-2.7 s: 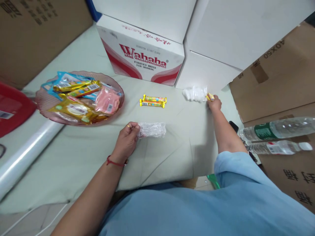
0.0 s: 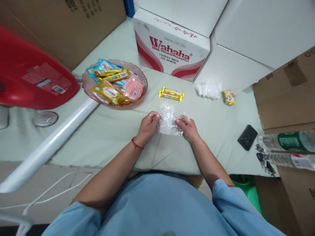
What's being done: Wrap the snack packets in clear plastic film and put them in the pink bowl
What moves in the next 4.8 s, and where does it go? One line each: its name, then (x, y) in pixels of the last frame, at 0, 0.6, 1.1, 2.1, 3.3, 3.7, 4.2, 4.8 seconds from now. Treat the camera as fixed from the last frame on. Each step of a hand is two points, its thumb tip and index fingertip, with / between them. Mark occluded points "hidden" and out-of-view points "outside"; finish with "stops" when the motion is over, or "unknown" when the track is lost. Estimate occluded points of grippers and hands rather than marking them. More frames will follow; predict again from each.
clear plastic film sheet: (169, 120) (174, 123) (169, 123) (169, 117) (159, 138) (173, 130) (162, 129) (172, 127)
left hand: (162, 114)/(159, 118) (170, 118)/(163, 121) (149, 116)/(144, 118) (147, 122)/(143, 116) (124, 143)/(124, 136) (177, 134)/(174, 130) (133, 125)/(130, 122) (150, 132)/(151, 119)
right hand: (176, 120)/(176, 121) (182, 121)/(181, 121) (191, 112)/(189, 112) (196, 109)/(192, 111) (193, 151)/(187, 143) (177, 122)/(176, 123) (184, 123)/(183, 126) (200, 127)/(201, 124)

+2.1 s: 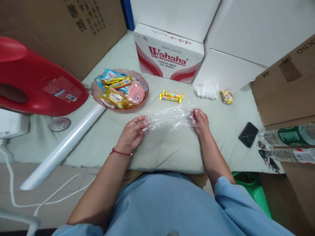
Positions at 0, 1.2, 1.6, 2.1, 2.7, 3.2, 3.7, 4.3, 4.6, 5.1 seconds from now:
clear plastic film sheet: (170, 118) (161, 137) (175, 130) (164, 130) (173, 128) (171, 129) (170, 131) (169, 132) stops
left hand: (149, 123)/(146, 118) (129, 142)/(129, 136) (178, 133)/(175, 130) (137, 126)/(134, 124) (153, 133)/(153, 121) (152, 132)/(151, 119) (146, 131)/(150, 122) (152, 132)/(152, 117) stops
right hand: (195, 109)/(191, 112) (193, 149)/(188, 141) (177, 122)/(177, 124) (185, 123)/(184, 126) (200, 126)/(202, 123) (191, 167)/(185, 161) (201, 152)/(197, 143) (189, 117)/(191, 110) (189, 100)/(187, 100) (176, 100)/(175, 95)

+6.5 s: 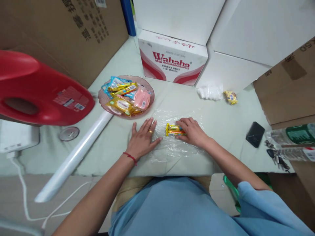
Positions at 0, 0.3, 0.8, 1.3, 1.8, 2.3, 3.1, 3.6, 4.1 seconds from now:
clear plastic film sheet: (175, 138) (178, 134) (177, 125) (178, 124) (172, 123) (174, 128) (186, 129) (186, 129) (171, 127)
left hand: (159, 137)/(157, 121) (147, 147)/(162, 137) (154, 130)/(152, 135) (154, 131)/(157, 126) (172, 133)/(178, 126) (153, 125)/(158, 122) (180, 136)/(182, 129) (177, 140)/(182, 130) (177, 140)/(180, 134)
right hand: (177, 136)/(176, 124) (197, 152)/(195, 142) (198, 132)/(195, 134) (192, 111)/(190, 109) (175, 114)/(174, 113) (175, 134)/(168, 133) (181, 139)/(175, 138) (200, 127)/(206, 122) (176, 124)/(175, 124)

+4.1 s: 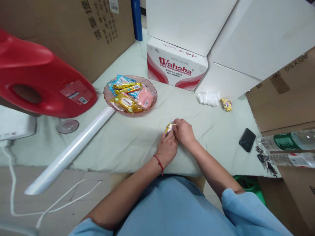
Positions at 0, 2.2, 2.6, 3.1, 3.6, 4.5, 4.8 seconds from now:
pair of yellow snack bars: (171, 128) (227, 114) stops
clear plastic film sheet: (171, 127) (227, 114) stops
clear plastic film sheet: hidden hidden hidden hidden (192, 107) (171, 120) (170, 120)
crumpled wad of plastic film: hidden hidden hidden hidden (193, 107) (171, 119) (172, 121)
left hand: (175, 140)/(179, 135) (135, 115)/(138, 112) (146, 148)/(153, 150) (127, 175)/(132, 174) (168, 136)/(170, 131) (169, 119)/(164, 121) (172, 120)/(167, 124)

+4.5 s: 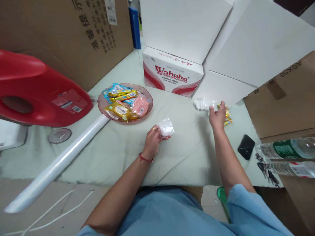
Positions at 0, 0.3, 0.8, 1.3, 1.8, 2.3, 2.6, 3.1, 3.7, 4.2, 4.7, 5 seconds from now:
clear plastic film sheet: (166, 128) (165, 128) (164, 127) (168, 128) (174, 129) (178, 131) (172, 131) (167, 129) (171, 136) (168, 135) (171, 127) (180, 141)
crumpled wad of plastic film: (167, 127) (168, 129) (186, 127) (202, 104) (205, 103) stops
left hand: (164, 127)/(160, 129) (167, 129)/(162, 131) (162, 129)/(159, 132) (167, 131)/(163, 132) (164, 130)/(161, 132) (173, 137)/(172, 134) (161, 126)/(157, 127) (160, 125)/(156, 128) (163, 126)/(161, 129) (157, 123)/(154, 129) (152, 120)/(150, 126) (155, 121)/(154, 127)
right hand: (211, 105)/(217, 101) (165, 132)/(167, 128) (188, 123)/(189, 125) (194, 110)/(201, 101) (183, 125)/(183, 125) (183, 125)/(183, 125) (183, 126)/(182, 126) (177, 130)/(176, 128) (179, 127)/(178, 127) (179, 127)/(177, 127) (191, 129)/(191, 129) (205, 140)/(205, 143)

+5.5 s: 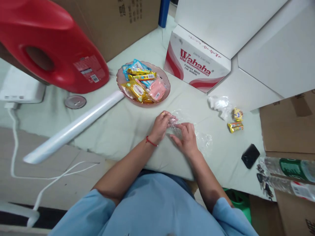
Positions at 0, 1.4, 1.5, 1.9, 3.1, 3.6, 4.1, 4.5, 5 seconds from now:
clear plastic film sheet: (190, 131) (187, 127) (187, 126) (187, 124) (183, 126) (179, 125) (177, 124) stops
left hand: (173, 113)/(169, 117) (177, 117)/(174, 120) (178, 116)/(174, 119) (179, 122)/(173, 124) (180, 118)/(172, 126) (166, 127)/(157, 129) (163, 126)/(158, 132) (161, 126)/(155, 131) (157, 125)/(154, 130)
right hand: (171, 134)/(173, 126) (184, 123)/(182, 123) (187, 125)/(186, 125) (193, 126)/(193, 126) (197, 128)/(197, 128) (205, 124)/(207, 125) (195, 128)/(196, 129) (195, 131)/(197, 129) (181, 138)/(178, 138)

